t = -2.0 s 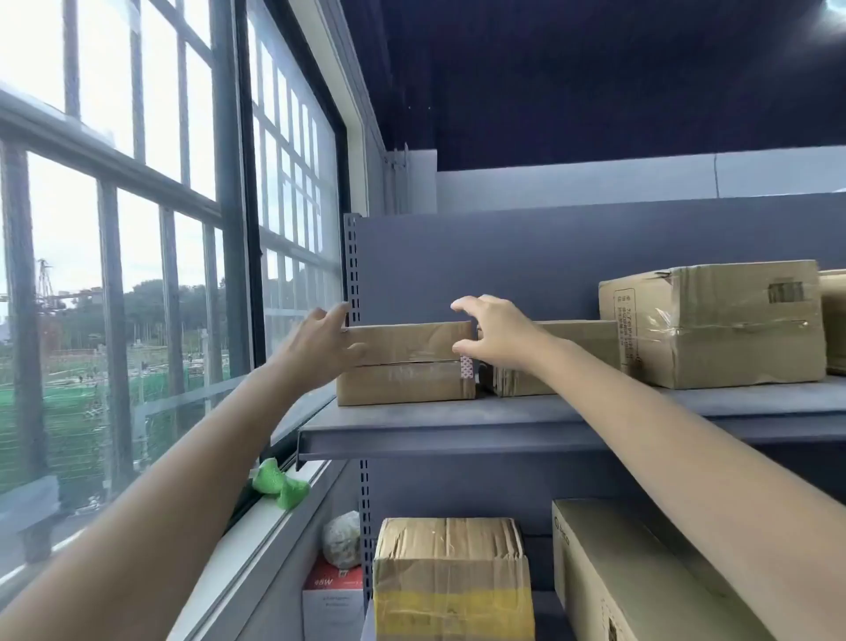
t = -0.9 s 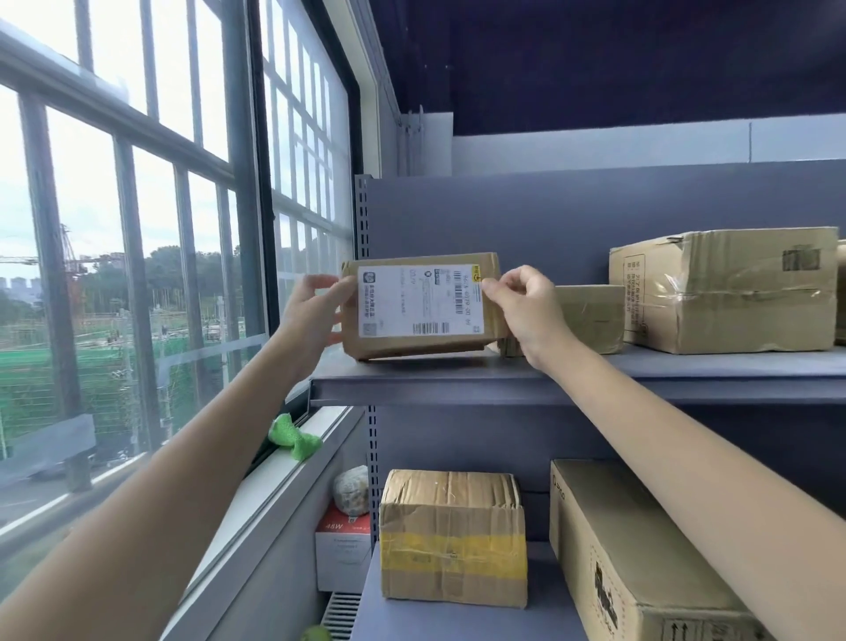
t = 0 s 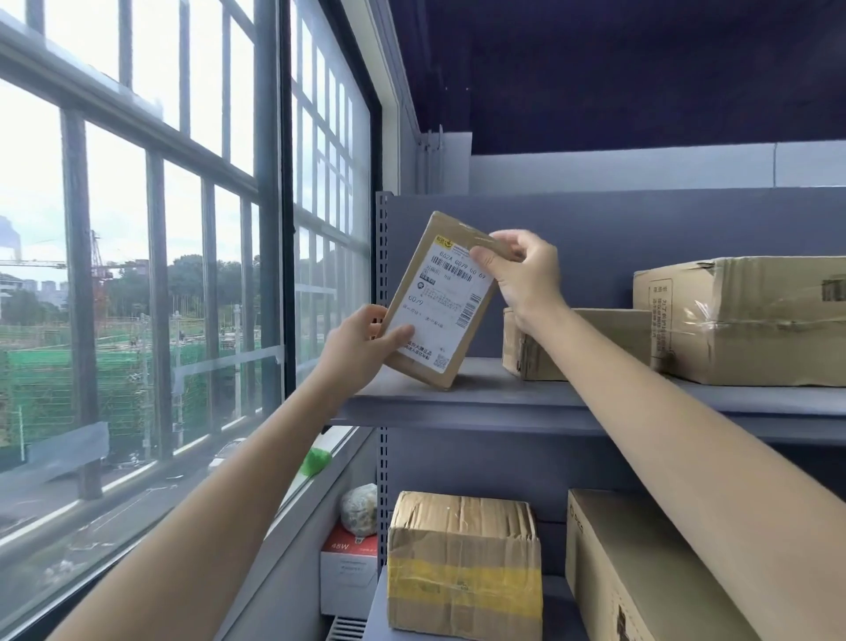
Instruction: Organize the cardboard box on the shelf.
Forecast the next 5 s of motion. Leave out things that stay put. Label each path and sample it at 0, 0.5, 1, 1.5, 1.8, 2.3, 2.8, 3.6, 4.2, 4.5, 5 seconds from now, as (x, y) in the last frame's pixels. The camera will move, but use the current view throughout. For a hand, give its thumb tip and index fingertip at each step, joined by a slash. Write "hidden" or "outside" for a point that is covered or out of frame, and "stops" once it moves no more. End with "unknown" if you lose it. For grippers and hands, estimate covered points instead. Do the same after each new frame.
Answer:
small cardboard box with white label and yellow sticker: (440, 300) (426, 310) (427, 311) (410, 291) (432, 343) (430, 343) (420, 343) stops
small cardboard box with large white label: (588, 341) (588, 341) (588, 341) (588, 341) (588, 341) (588, 341) (588, 341) (625, 328) (629, 346) (651, 329) (646, 329)
left hand: (408, 320)/(397, 312) (391, 311)/(372, 291) (415, 245)/(411, 210) (350, 270)/(343, 265) (379, 345)/(365, 318) (385, 308)/(359, 299) (540, 292)/(541, 268) (572, 292)/(549, 286) (567, 344)/(558, 307) (571, 307)/(583, 299) (581, 304)/(578, 297)
right hand: (469, 245)/(487, 231) (439, 342)/(447, 309) (441, 375)/(458, 344) (461, 306)/(479, 279) (485, 328)/(493, 292) (509, 327)/(520, 282) (649, 326)/(640, 313) (667, 301)/(677, 294) (684, 353)/(693, 300) (696, 295)/(701, 305) (668, 335)/(697, 299)

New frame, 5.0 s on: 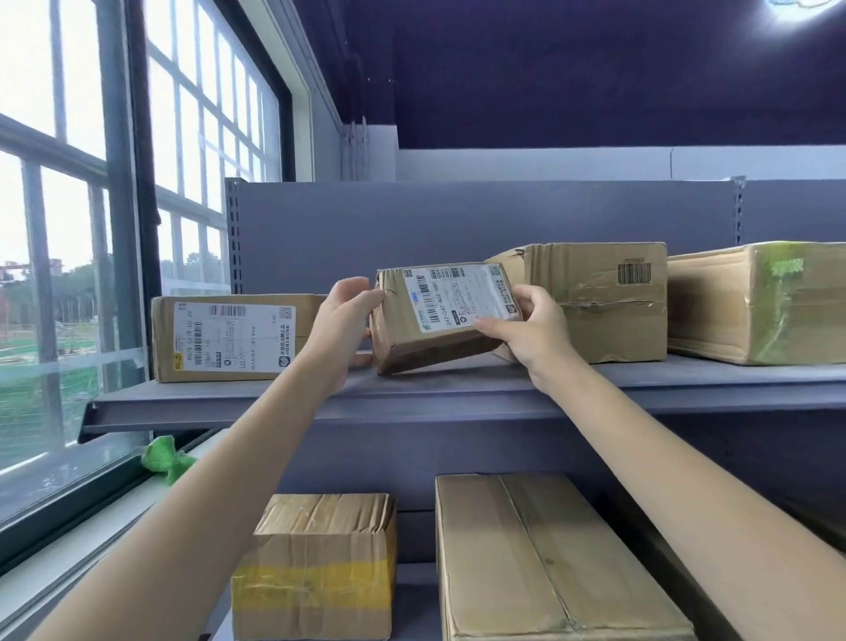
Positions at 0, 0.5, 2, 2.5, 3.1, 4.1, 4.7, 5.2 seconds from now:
small cardboard box with large white label: (444, 315) (433, 325) (445, 316) (430, 335) (420, 335) stops
medium cardboard box with red print and slanted label: (588, 301) (588, 301) (588, 301) (588, 301) (588, 301) (577, 303) (604, 278) (589, 300)
left hand: (379, 292)/(381, 285) (385, 299)/(375, 276) (380, 296)/(328, 272) (376, 330)/(393, 294) (460, 301)/(468, 265) (569, 293)/(516, 229) (567, 246)/(543, 247) (557, 326)/(520, 299)
right hand: (471, 320)/(505, 285) (474, 337)/(481, 267) (484, 309)/(476, 284) (486, 325)/(461, 287) (573, 312)/(561, 281) (628, 308)/(686, 219) (707, 251)/(748, 253) (676, 337)/(716, 289)

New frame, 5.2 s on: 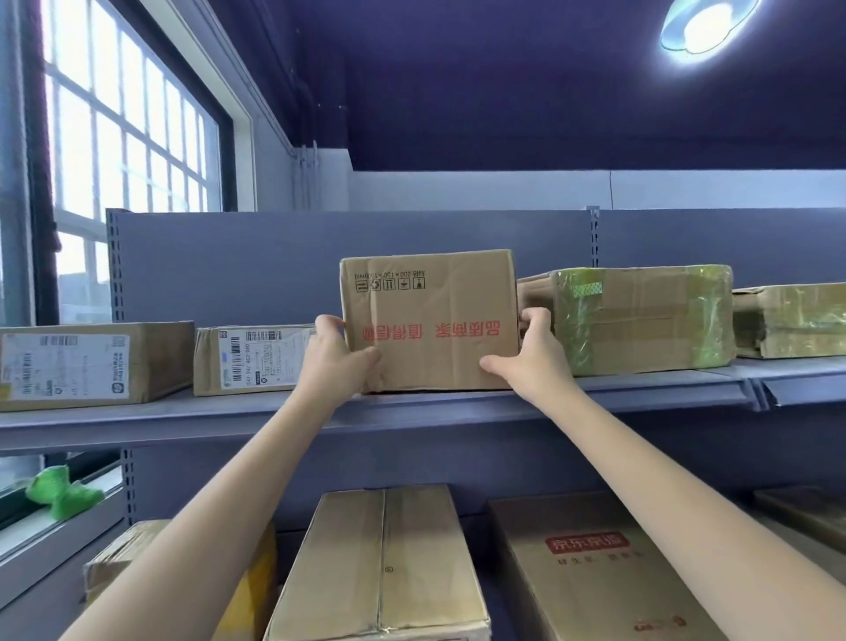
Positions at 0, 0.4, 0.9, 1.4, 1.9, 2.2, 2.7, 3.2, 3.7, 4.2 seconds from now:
medium cardboard box with red print and slanted label: (430, 321) (429, 322) (447, 322) (458, 290) (465, 273) (443, 300) (452, 301) (457, 268) (451, 325) (432, 324)
left hand: (373, 347)/(345, 323) (427, 294)/(364, 263) (443, 311)/(394, 242) (396, 310)/(394, 275) (416, 297)/(406, 291) (417, 298)/(378, 256) (421, 376)/(396, 349) (379, 301)/(346, 283) (380, 334)/(373, 280) (369, 331)/(361, 286)
right hand: (477, 355)/(515, 311) (466, 358)/(485, 311) (493, 322)/(538, 292) (525, 294)/(527, 297) (444, 346)/(448, 298) (494, 321)/(510, 296) (462, 241)/(492, 151) (516, 262)/(542, 241) (489, 364)/(541, 291) (478, 362)/(513, 282)

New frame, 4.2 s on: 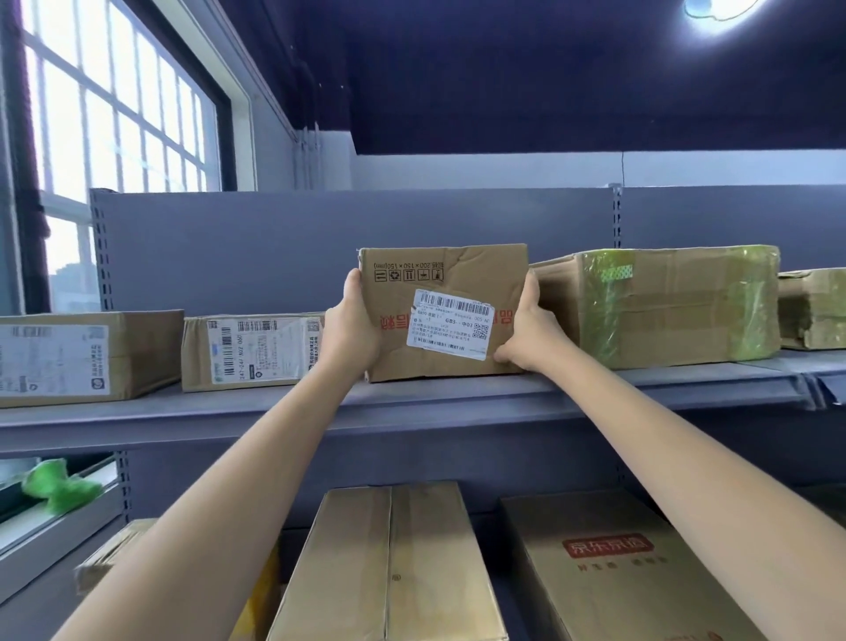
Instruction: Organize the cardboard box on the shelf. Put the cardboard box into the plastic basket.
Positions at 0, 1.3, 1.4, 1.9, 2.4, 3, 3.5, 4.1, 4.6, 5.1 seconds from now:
large cardboard box with yellow-green tape and handwriting: (661, 305) (661, 305) (661, 305) (684, 305) (793, 260) (800, 227) outside outside outside outside
left hand: (373, 320)/(364, 271) (531, 344)/(516, 296) (564, 347)/(542, 300) (606, 338)/(565, 300) (649, 243)/(650, 276) (668, 295)/(658, 286) (684, 168)/(770, 189) (790, 134)/(767, 160) (821, 187)/(761, 177) outside
right hand: (493, 354)/(533, 265) (665, 354)/(663, 342) (709, 354)/(705, 342) (751, 326)/(776, 280) outside outside outside outside outside outside

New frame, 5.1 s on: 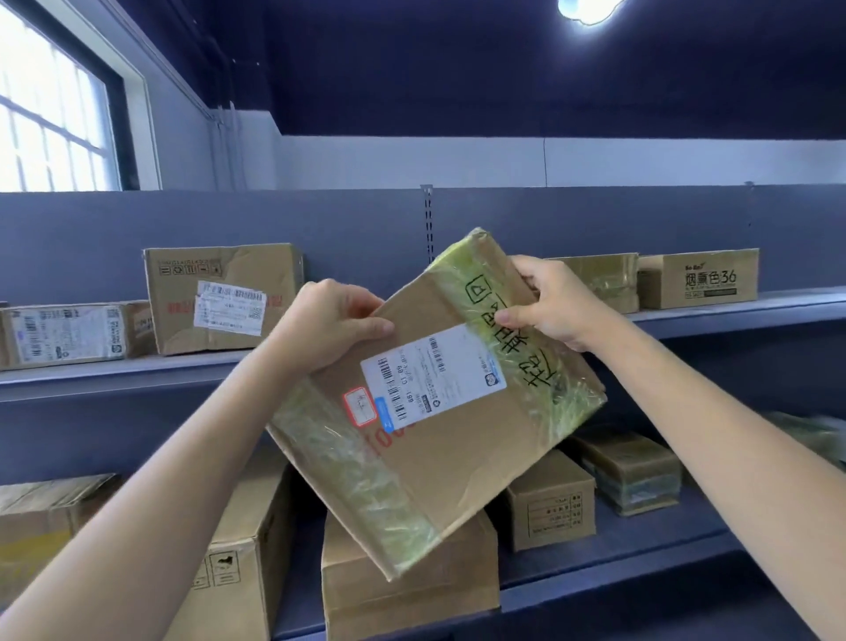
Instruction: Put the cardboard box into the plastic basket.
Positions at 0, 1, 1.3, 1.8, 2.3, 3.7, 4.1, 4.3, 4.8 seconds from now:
large cardboard box with yellow-green tape and handwriting: (436, 403) (389, 503) (402, 559) (504, 599) (489, 631) outside outside outside outside
left hand: (392, 324)/(394, 315) (366, 378)/(373, 377) (402, 410)/(404, 400) (404, 619)/(291, 560) outside outside outside outside outside
right hand: (490, 322)/(478, 269) (503, 430)/(492, 420) (532, 501)/(517, 493) outside outside outside outside outside outside

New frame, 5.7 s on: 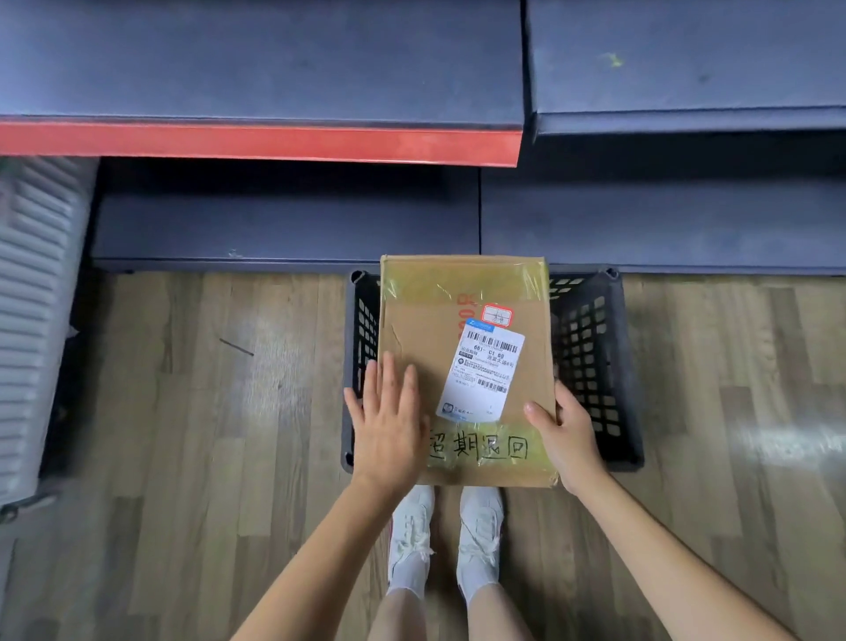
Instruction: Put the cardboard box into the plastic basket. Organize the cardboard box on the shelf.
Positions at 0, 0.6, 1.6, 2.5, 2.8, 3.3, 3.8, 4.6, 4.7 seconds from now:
large cardboard box with yellow-green tape and handwriting: (467, 370) (432, 369) (429, 364) hidden hidden hidden hidden hidden hidden
left hand: (417, 406)/(403, 358) (426, 393)/(421, 361) (424, 391)/(426, 359) unknown
right hand: (524, 406)/(526, 375) (474, 393)/(476, 369) (481, 389)/(486, 363) unknown

